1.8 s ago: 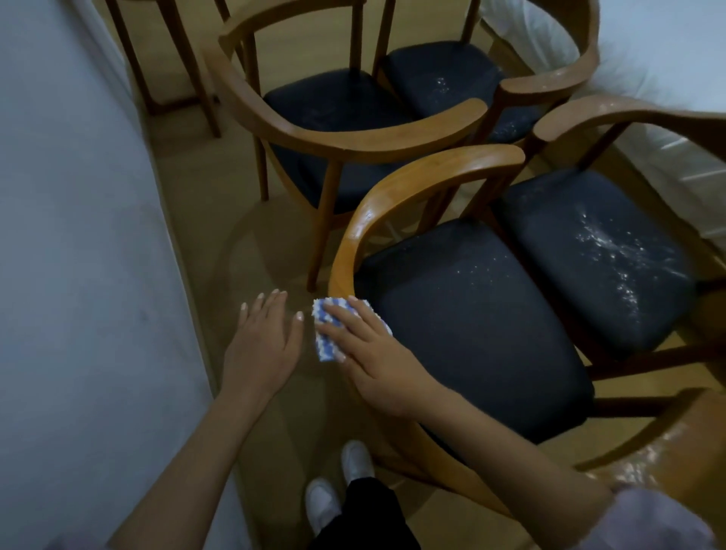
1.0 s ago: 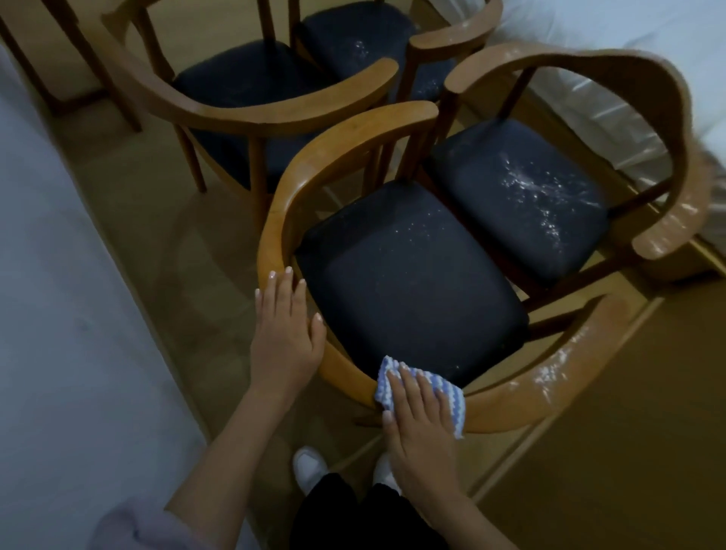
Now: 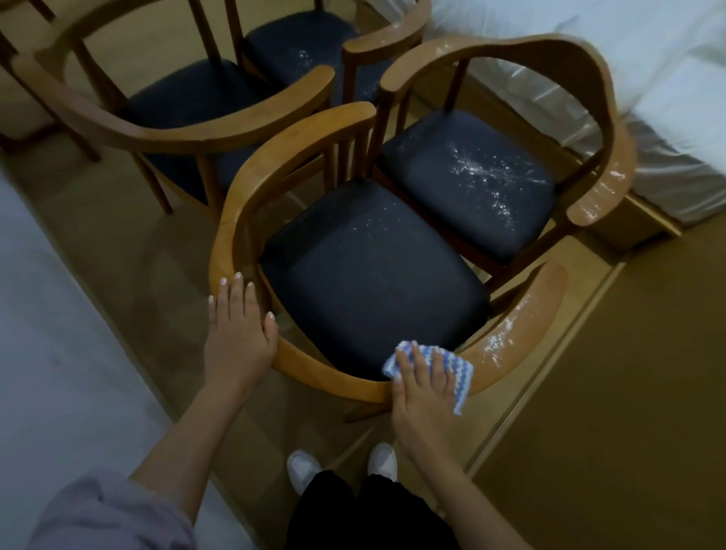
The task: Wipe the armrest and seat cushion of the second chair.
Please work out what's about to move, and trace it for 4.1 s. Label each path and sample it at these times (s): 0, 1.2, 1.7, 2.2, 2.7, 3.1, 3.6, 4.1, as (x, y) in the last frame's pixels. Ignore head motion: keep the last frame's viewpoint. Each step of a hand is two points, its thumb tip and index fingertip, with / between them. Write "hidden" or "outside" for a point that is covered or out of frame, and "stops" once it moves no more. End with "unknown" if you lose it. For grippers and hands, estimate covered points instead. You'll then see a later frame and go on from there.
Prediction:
blue and white striped cloth: (431, 371) (465, 362) (506, 339) (519, 332) (520, 331) (547, 296) (518, 339) (552, 283)
left hand: (266, 309)/(248, 282) (405, 345)/(386, 321) (405, 351)/(380, 328) stops
right hand: (399, 375)/(403, 343) (444, 383)/(436, 351) (487, 358)/(482, 330) (493, 347)/(493, 320) (496, 345)/(495, 317) (528, 307)/(533, 283) (492, 357)/(496, 328) (534, 294)/(539, 271)

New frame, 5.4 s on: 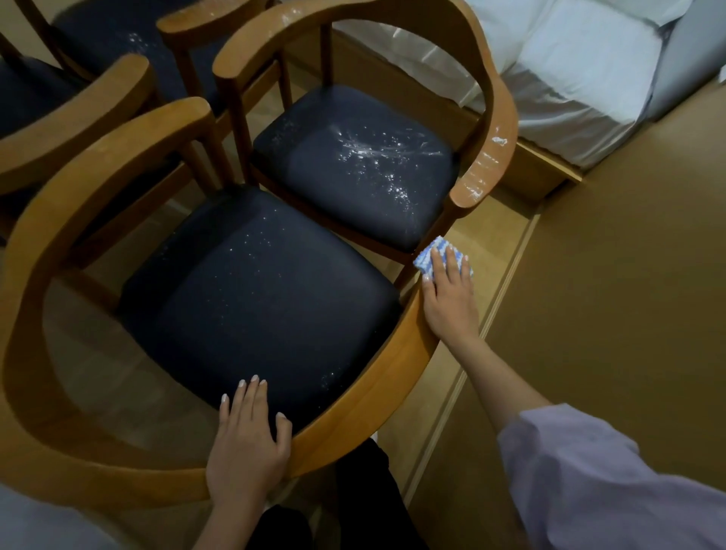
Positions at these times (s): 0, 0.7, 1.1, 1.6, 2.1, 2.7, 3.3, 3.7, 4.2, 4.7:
blue and white striped cloth: (440, 259) (414, 348) (436, 281) (429, 294) (419, 302) (329, 260) (332, 207) (319, 232) (312, 249) (331, 287)
left hand: (281, 415)/(261, 389) (281, 414)/(261, 380) (280, 415)/(262, 386) (283, 423)/(262, 398) (275, 405)/(234, 369) (254, 395)/(217, 398) (331, 317)/(276, 351) (343, 332)/(283, 372) (356, 354)/(327, 399) (363, 361)/(342, 408)
right hand: (429, 276)/(438, 248) (386, 375)/(400, 336) (413, 302)/(430, 270) (405, 324)/(411, 286) (403, 335)/(384, 313) (332, 262)/(324, 266) (340, 206)/(324, 211) (326, 230)/(310, 238) (316, 244)/(304, 254) (334, 279)/(327, 292)

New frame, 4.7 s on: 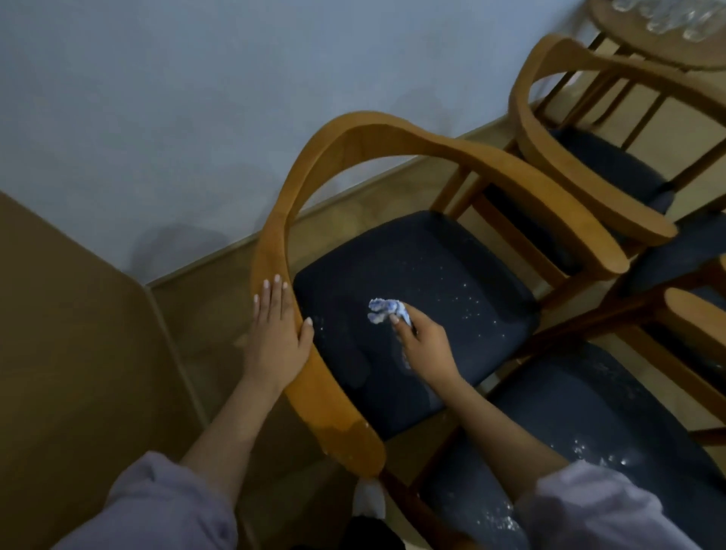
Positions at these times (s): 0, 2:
blue and white striped cloth: (388, 311) (329, 432)
right hand: (395, 316)/(385, 307) (335, 444)/(312, 421)

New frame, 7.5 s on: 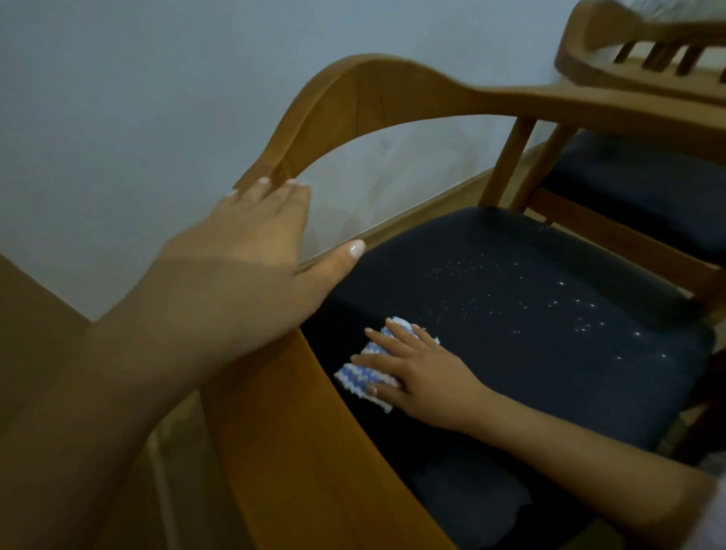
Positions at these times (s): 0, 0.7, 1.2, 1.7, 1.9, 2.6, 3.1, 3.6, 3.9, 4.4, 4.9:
blue and white striped cloth: (380, 363) (450, 330) (463, 391) (392, 335) (369, 302) (363, 264) (321, 310) (420, 246) (463, 235) (382, 253) (434, 222)
left hand: (360, 241)/(319, 167) (399, 257)/(399, 217) (392, 242)/(394, 210) (397, 238)/(395, 199) (399, 243)/(398, 193) (384, 220)/(381, 173) (386, 222)/(382, 176) (393, 239)/(385, 184) (400, 239)/(390, 187) (396, 232)/(386, 175) (392, 238)/(380, 183)
right hand: (365, 390)/(349, 351) (439, 342)/(421, 311) (450, 413)/(433, 374) (378, 349)/(365, 320) (357, 310)/(349, 287) (331, 270)/(329, 262) (318, 312)/(311, 294) (413, 245)/(409, 232) (453, 233)/(454, 220) (376, 257)/(367, 243) (429, 220)/(431, 216)

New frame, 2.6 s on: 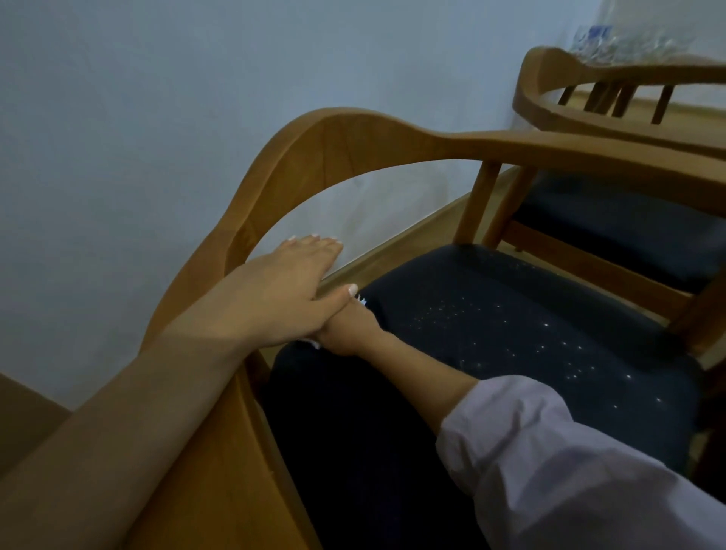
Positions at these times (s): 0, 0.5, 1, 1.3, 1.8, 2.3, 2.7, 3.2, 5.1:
blue and white striped cloth: (340, 315) (297, 372) (398, 290) (441, 275) (360, 301) (411, 262) (426, 256) (378, 274) (494, 248)
left hand: (359, 284)/(352, 230) (361, 287)/(353, 233) (370, 306)/(358, 242) (377, 304)/(363, 244) (372, 296)/(358, 231) (369, 302)/(352, 239) (374, 300)/(355, 241) (371, 298)/(349, 239) (400, 303)/(398, 237)
right hand: (305, 325)/(303, 315) (293, 375)/(285, 354) (392, 291)/(386, 275) (431, 275)/(431, 260) (353, 307)/(344, 291) (406, 261)/(407, 256) (418, 253)/(423, 249) (373, 274)/(378, 263) (496, 247)/(502, 253)

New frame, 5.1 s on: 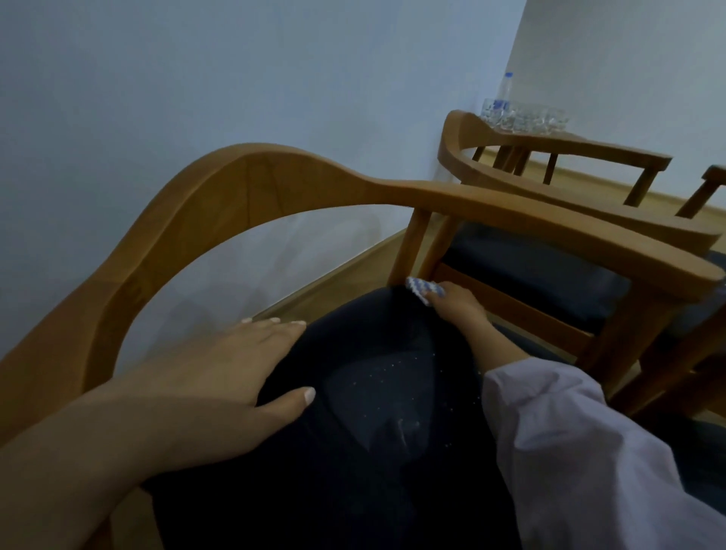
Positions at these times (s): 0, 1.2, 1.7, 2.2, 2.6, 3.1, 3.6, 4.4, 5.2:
blue and white striped cloth: (427, 290) (339, 431) (415, 352) (377, 437) (372, 488) (471, 389) (499, 382) (428, 415) (498, 335)
left hand: (331, 375)/(329, 292) (329, 399)/(341, 344) (329, 399)/(338, 349) (326, 394)/(334, 358) (335, 446)/(331, 376) (311, 496)/(342, 378) (329, 482)/(345, 377) (333, 490)/(352, 373) (335, 471)/(356, 366)
right hand: (429, 290)/(435, 295) (335, 462)/(316, 416) (418, 358)/(410, 334) (381, 452)/(363, 419) (383, 506)/(358, 463) (479, 399)/(466, 371) (503, 390)/(492, 363) (437, 421)/(419, 389) (503, 338)/(502, 324)

